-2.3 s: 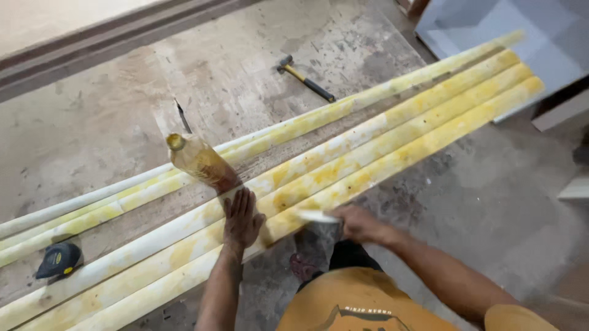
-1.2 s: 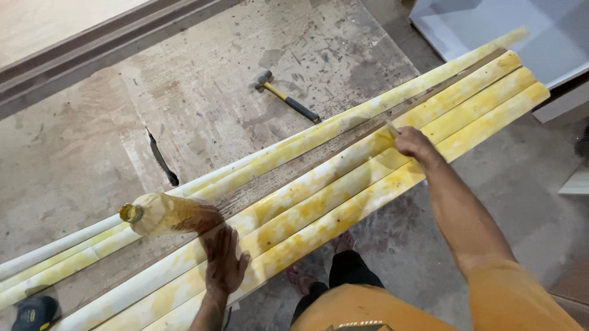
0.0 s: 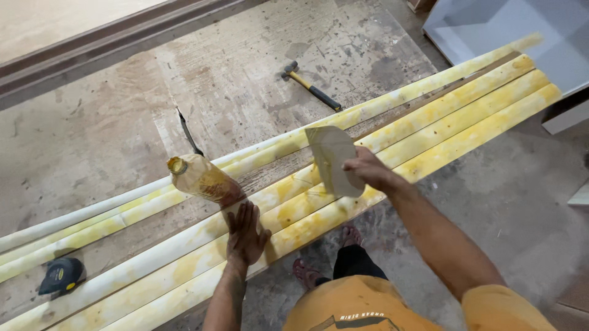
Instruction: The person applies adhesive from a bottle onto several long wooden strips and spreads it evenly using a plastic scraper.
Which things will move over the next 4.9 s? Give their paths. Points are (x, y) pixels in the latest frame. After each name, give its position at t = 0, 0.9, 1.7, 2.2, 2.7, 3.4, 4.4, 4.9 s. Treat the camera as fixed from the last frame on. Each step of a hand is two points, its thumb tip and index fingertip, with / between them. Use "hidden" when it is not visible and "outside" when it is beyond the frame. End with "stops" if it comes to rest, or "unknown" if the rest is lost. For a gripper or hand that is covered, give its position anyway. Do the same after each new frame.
white plastic scraper: (335, 161) (354, 162) (414, 137) (323, 175) (295, 218) (331, 209) (280, 254) (321, 223)
left hand: (269, 231)/(255, 207) (266, 228)/(255, 206) (267, 227)/(255, 206) (267, 232)/(253, 209) (262, 231)/(254, 208) (262, 229)/(256, 207) (230, 282)/(208, 249) (230, 280)/(208, 249)
right hand: (347, 172)/(336, 160) (364, 173)/(341, 166) (423, 147)/(398, 134) (321, 197)/(321, 189) (295, 236)/(289, 226) (329, 228)/(329, 210) (295, 278)/(284, 245) (311, 237)/(319, 218)

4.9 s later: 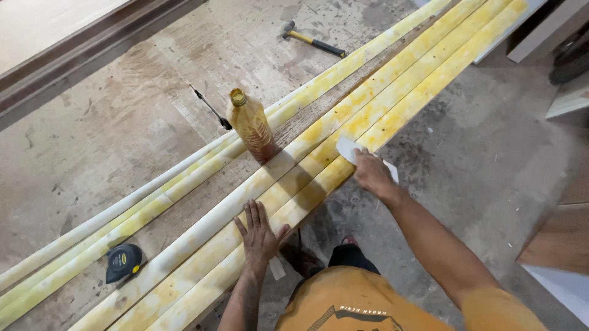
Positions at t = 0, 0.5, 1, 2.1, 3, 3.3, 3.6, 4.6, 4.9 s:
white plastic scraper: (359, 154) (354, 159) (449, 62) (298, 189) (400, 173) (400, 166) (383, 186) (395, 211) (356, 212)
plastic bottle of amber adhesive: (251, 127) (251, 127) (251, 127) (251, 127) (253, 126) (260, 154) (226, 202) (243, 202) (216, 242)
left hand: (289, 226)/(260, 203) (288, 227)/(259, 202) (287, 229)/(257, 201) (288, 226)/(259, 203) (275, 119)/(236, 108) (279, 160)/(256, 126) (258, 203)/(249, 175) (278, 190)/(268, 186) (255, 234)/(241, 217)
right hand: (354, 169)/(355, 152) (359, 171)/(347, 150) (455, 80)/(451, 71) (292, 206)/(293, 194) (404, 182)/(404, 170) (402, 180)/(404, 164) (383, 201)/(388, 183) (396, 226)/(399, 209) (357, 225)/(360, 209)

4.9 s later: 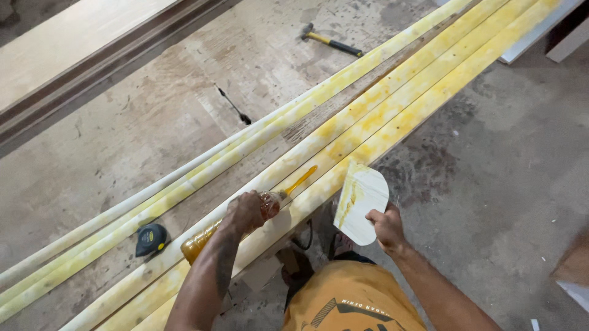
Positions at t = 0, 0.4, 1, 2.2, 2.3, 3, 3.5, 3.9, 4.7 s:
white plastic scraper: (361, 202) (262, 213) (301, 201) (343, 160) (345, 154) (344, 148) (337, 139) (297, 166) (305, 157)
plastic bottle of amber adhesive: (230, 226) (194, 261) (158, 209) (180, 190) (178, 185) stops
left hand: (265, 221)/(254, 205) (218, 255)/(210, 242) (177, 206)/(139, 192) (203, 187)/(158, 196) (226, 201)/(183, 207) (278, 226)/(251, 198) stops
right hand: (361, 215)/(365, 200) (266, 228)/(270, 216) (306, 213)/(292, 203) (349, 168)/(335, 162) (353, 163)/(339, 155) (359, 159)/(345, 149) (347, 153)/(341, 141) (297, 185)/(303, 178) (309, 166)/(294, 161)

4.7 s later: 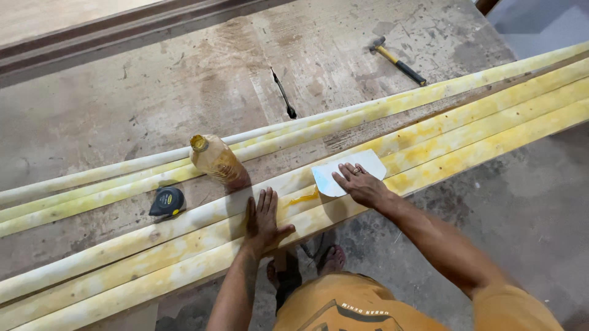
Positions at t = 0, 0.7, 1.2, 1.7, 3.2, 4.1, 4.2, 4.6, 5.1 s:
white plastic scraper: (346, 172) (353, 163) (369, 168) (363, 163) (371, 183) (348, 225) (336, 208) (315, 184) (340, 175)
left hand: (296, 229)/(276, 194) (295, 228)/(276, 193) (296, 229)/(275, 193) (294, 230)/(275, 195) (294, 229)/(275, 194) (294, 231)/(275, 195) (295, 237)/(274, 194) (281, 241)/(262, 195) (279, 239)/(260, 195)
right hand: (347, 182)/(333, 172) (358, 174)/(342, 167) (379, 180)/(358, 172) (366, 178)/(356, 165) (371, 199)/(360, 186) (363, 239)/(337, 224) (342, 222)/(322, 207) (313, 197)/(301, 186) (346, 185)/(327, 173)

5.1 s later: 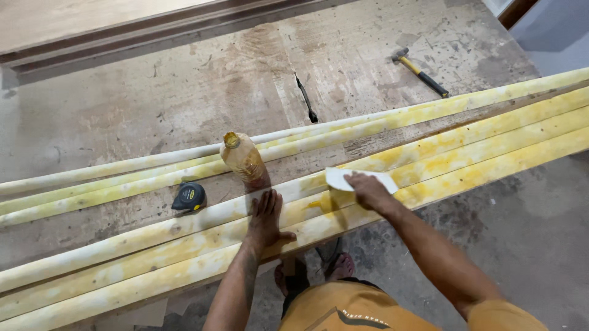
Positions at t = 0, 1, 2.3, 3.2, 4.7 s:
white plastic scraper: (359, 180) (331, 241) (306, 210) (300, 228) (286, 218)
left hand: (296, 240)/(279, 195) (295, 239)/(278, 195) (271, 249)/(254, 203) (269, 246)/(254, 203) (252, 256)/(229, 211)
right hand: (365, 190)/(346, 177) (338, 254)/(322, 251) (306, 223)/(292, 212) (301, 239)/(291, 239) (293, 230)/(276, 221)

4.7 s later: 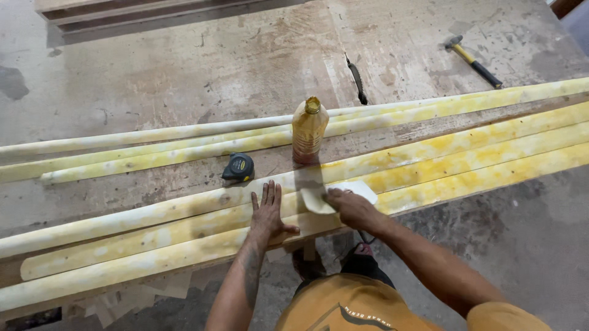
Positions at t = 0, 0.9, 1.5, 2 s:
white plastic scraper: (337, 196) (329, 219) (326, 230) (310, 189)
left hand: (300, 231)/(278, 185) (299, 232)/(278, 187) (293, 238)/(277, 189) (284, 239)/(269, 192)
right hand: (344, 208)/(326, 198) (328, 230)/(325, 232) (338, 245)/(325, 230) (308, 199)/(294, 189)

